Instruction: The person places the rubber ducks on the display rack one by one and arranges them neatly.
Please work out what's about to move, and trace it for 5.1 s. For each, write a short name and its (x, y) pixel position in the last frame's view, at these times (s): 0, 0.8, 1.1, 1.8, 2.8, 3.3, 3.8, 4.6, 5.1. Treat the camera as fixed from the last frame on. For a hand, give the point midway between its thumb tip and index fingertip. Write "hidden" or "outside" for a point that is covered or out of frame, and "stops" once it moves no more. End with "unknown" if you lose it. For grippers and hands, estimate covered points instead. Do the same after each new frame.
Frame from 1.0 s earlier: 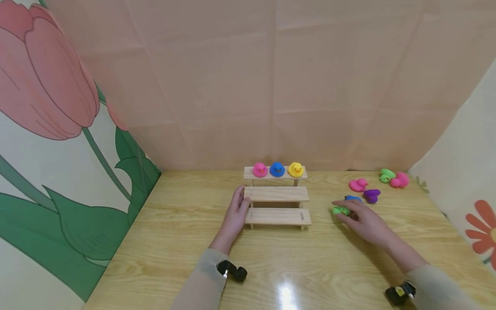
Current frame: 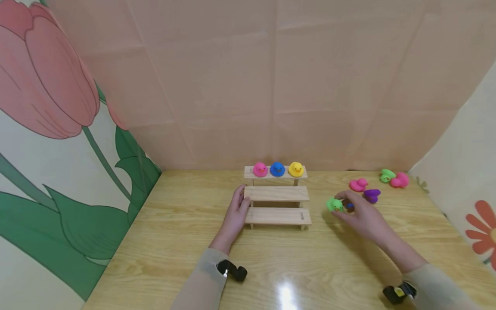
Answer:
green rubber duck: (335, 204) (313, 193) (300, 192) (274, 191) (260, 193) stops
right hand: (342, 205) (321, 194) (308, 193) (282, 192) (267, 192) (269, 194) (269, 193) (277, 192) (308, 192)

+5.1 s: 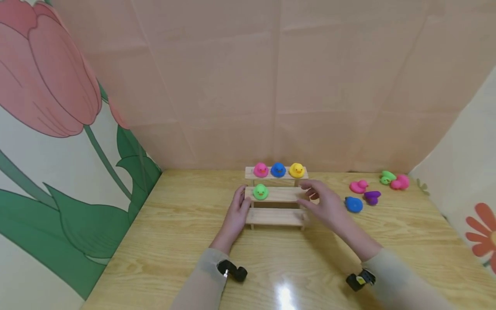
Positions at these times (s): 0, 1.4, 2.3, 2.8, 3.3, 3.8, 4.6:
blue rubber duck: (353, 205) (353, 205) (354, 204) (355, 202) (356, 204) (355, 206) (331, 195)
right hand: (309, 193) (359, 199) (359, 203) (361, 205) (363, 208) (362, 210) (336, 197)

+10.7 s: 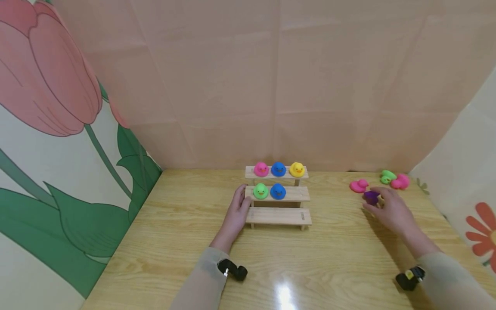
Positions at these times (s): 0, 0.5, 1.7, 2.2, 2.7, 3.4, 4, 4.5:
purple rubber duck: (371, 197) (364, 200) (360, 202) (363, 203) (363, 203) (364, 201) (357, 199) (342, 192)
right hand: (376, 197) (370, 200) (365, 201) (369, 201) (369, 202) (367, 201) (359, 199) (349, 192)

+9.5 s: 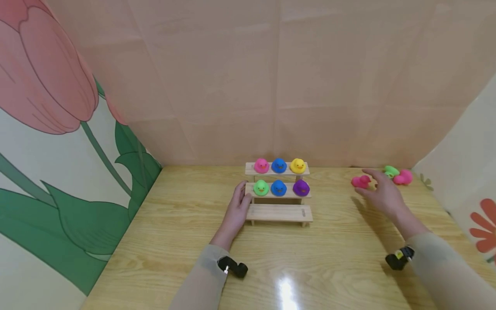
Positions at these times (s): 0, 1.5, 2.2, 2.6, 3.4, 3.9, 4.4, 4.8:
pink rubber duck: (360, 182) (356, 186) (355, 187) (352, 190) (339, 196) (320, 200) (296, 206) (280, 210)
right hand: (368, 178) (365, 186) (362, 186) (360, 188) (350, 196) (331, 202) (306, 207) (287, 211)

